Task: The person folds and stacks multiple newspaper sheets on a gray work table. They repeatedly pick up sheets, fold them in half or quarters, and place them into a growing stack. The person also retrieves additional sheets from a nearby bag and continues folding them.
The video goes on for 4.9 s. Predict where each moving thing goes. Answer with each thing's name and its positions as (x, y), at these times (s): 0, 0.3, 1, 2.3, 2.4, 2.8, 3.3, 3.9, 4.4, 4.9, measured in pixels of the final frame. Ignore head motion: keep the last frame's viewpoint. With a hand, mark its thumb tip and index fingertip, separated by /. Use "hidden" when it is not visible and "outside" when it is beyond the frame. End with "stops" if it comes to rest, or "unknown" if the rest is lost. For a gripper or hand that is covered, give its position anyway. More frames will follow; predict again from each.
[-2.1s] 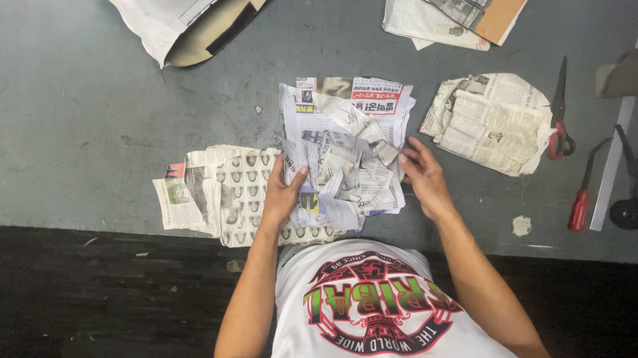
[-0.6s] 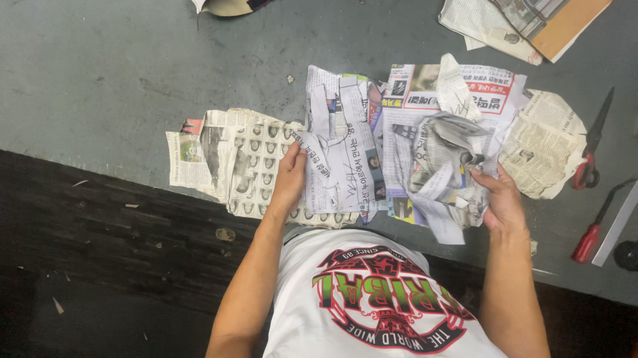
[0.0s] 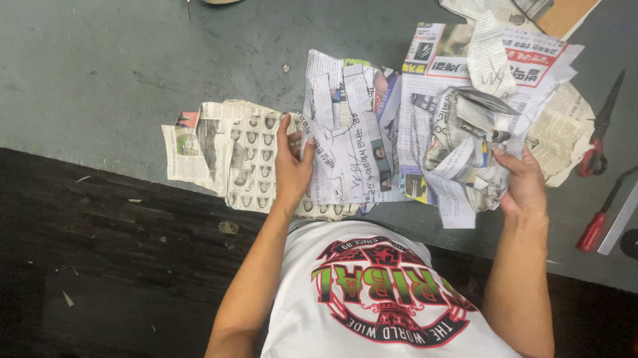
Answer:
white newspaper bundle with red headline: (478, 121) (439, 133) (364, 144) (370, 144) (376, 138) (394, 111) (372, 129) (359, 107) (350, 116) (335, 131)
left hand: (311, 142)/(287, 116) (313, 143)/(299, 124) (317, 150)/(305, 115) (300, 169)/(342, 146) (315, 174)/(343, 155) (351, 128)/(344, 127) (319, 167)/(345, 154) (319, 133)/(320, 125) (304, 138)/(307, 128) (296, 139)/(296, 129)
right hand: (497, 152)/(501, 127) (467, 160)/(470, 138) (428, 184)/(435, 143) (412, 195)/(404, 166) (417, 186)/(410, 164) (425, 142)/(435, 133) (389, 124)/(394, 87) (391, 81)/(398, 51) (368, 98)/(379, 71) (358, 148)/(333, 127)

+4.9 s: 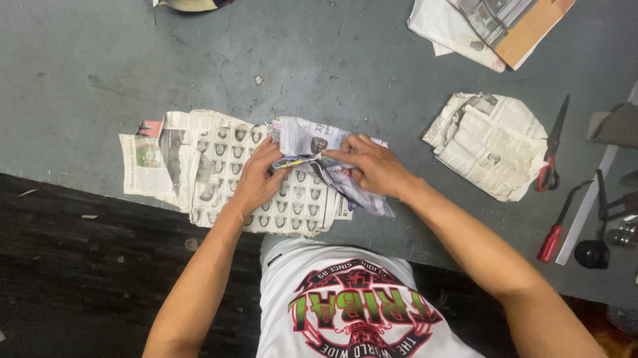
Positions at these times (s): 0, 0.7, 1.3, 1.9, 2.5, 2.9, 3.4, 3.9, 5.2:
white newspaper bundle with red headline: (327, 159) (323, 167) (328, 164) (323, 151) (320, 149) (329, 160) (333, 171) (338, 173) (375, 45)
left hand: (288, 168)/(288, 158) (283, 206)/(293, 160) (292, 204)/(314, 172) (313, 156)/(305, 147) (317, 168)/(314, 144) (325, 152)/(317, 136) (325, 152)/(331, 131) (329, 153)/(335, 131) (330, 45)/(330, 39)
right hand: (350, 176)/(326, 156) (348, 221)/(332, 177) (345, 220)/(337, 178) (336, 179)/(332, 147) (337, 166)/(331, 149) (337, 172)/(333, 148) (326, 162)/(340, 130) (332, 160)/(346, 130) outside

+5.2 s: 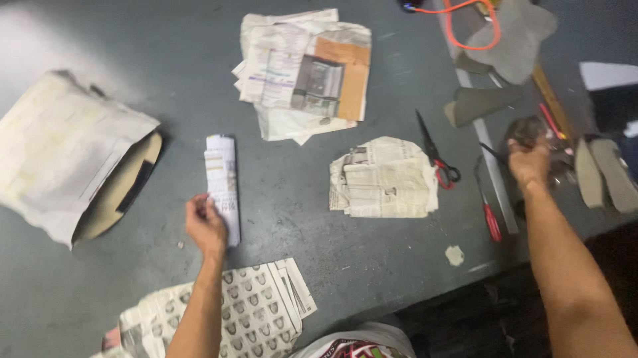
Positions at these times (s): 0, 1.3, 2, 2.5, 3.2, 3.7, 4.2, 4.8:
white newspaper bundle with red headline: (223, 189) (206, 154) (179, 167) stops
newspaper sheet with orange ad: (307, 72) (307, 72) (333, 75) (305, 237) (292, 265) (283, 259) stops
gray newspaper sheets with red markings: (291, 121) (291, 121) (291, 121) (291, 121) (291, 121) (291, 121) (298, 83) (288, 88)
brass padlock: (524, 132) (164, 158) stops
left hand: (211, 197)/(208, 193) (196, 176)/(193, 165) (233, 198)/(233, 185) (212, 213)/(247, 196) (241, 286)/(245, 266) (241, 287)/(240, 275) stops
right hand: (514, 138)/(539, 123) (244, 142)/(230, 129) (376, 100)/(373, 90) (368, 218)/(356, 211) (323, 187)/(314, 192) (312, 159)/(307, 135) (349, 77)/(346, 77) (335, 140)/(325, 116)

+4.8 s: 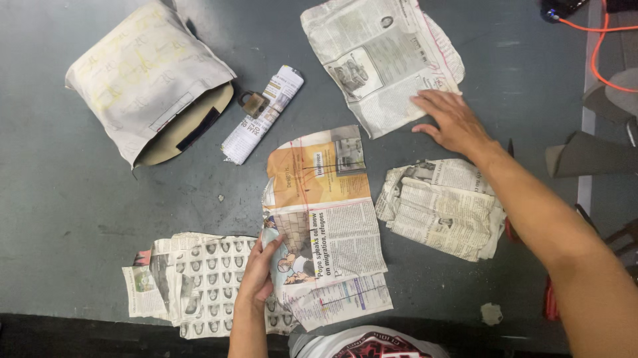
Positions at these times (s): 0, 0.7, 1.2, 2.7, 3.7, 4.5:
newspaper stack with portrait grid: (214, 284) (214, 284) (214, 284) (214, 284) (214, 284) (252, 271)
rounded yellowed newspaper pieces: (442, 208) (442, 208) (442, 208) (413, 211) (398, 222) (415, 186)
newspaper sheet with orange ad: (325, 227) (317, 219) (302, 139) (381, 135) stops
gray newspaper sheets with red markings: (384, 62) (397, 64) (296, 220) (373, 105) stops
left hand: (279, 240)/(283, 229) (270, 248)/(278, 236) (254, 235)/(261, 220) (386, 205)/(366, 178) (246, 241)/(219, 227) (183, 279)/(147, 276)
right hand: (415, 129)/(414, 101) (406, 97)/(405, 91) (324, 297)/(318, 287) (434, 237)/(457, 208) (421, 274)/(389, 238) (418, 221)/(415, 184)

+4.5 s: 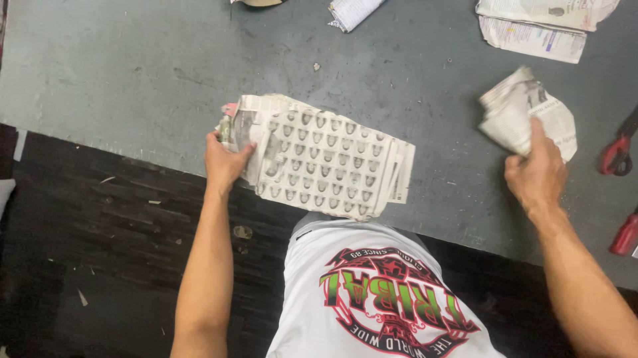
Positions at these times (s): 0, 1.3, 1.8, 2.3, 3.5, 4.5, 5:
newspaper stack with portrait grid: (317, 157) (381, 172) (396, 173) (383, 167) outside outside outside
rounded yellowed newspaper pieces: (528, 117) (429, 124) (393, 165) (387, 167) outside outside outside
dark blue notebook: hidden hidden hidden outside outside outside (526, 225)
silver pen: hidden hidden hidden hidden hidden (540, 223) (466, 206)
left hand: (254, 144)/(220, 131) (361, 165)/(350, 133) (367, 169)/(359, 140) (358, 160)/(360, 130) outside outside (486, 233)/(464, 211)
right hand: (515, 155)/(536, 113) (420, 179)/(448, 135) (354, 204)/(384, 163) (401, 207)/(415, 179) outside outside (556, 231)/(561, 212)

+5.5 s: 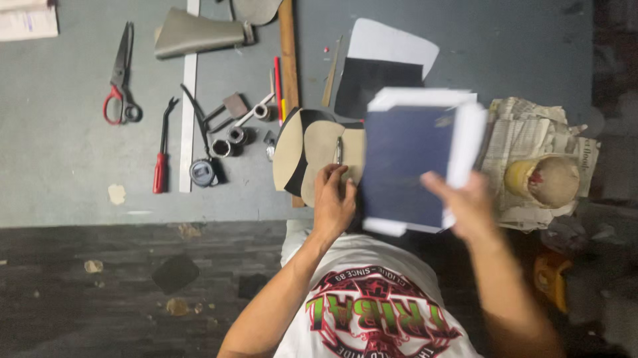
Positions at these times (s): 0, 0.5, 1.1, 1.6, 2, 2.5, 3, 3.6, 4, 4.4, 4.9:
dark blue notebook: (414, 164) (437, 150) (520, 218) (520, 218) hidden hidden hidden hidden hidden hidden hidden
silver pen: (338, 155) (342, 156) (424, 190) hidden hidden hidden hidden hidden hidden hidden hidden
left hand: (349, 183)/(345, 168) (347, 189)/(346, 165) (319, 196)/(319, 180) (208, 199)/(210, 185) (100, 191)/(102, 177) (27, 140)/(30, 128) outside outside outside outside outside
right hand: (426, 177)/(434, 178) (404, 133)/(417, 96) (453, 146)/(478, 109) (362, 126)/(371, 103) (206, 107)/(207, 92) outside outside outside outside outside outside

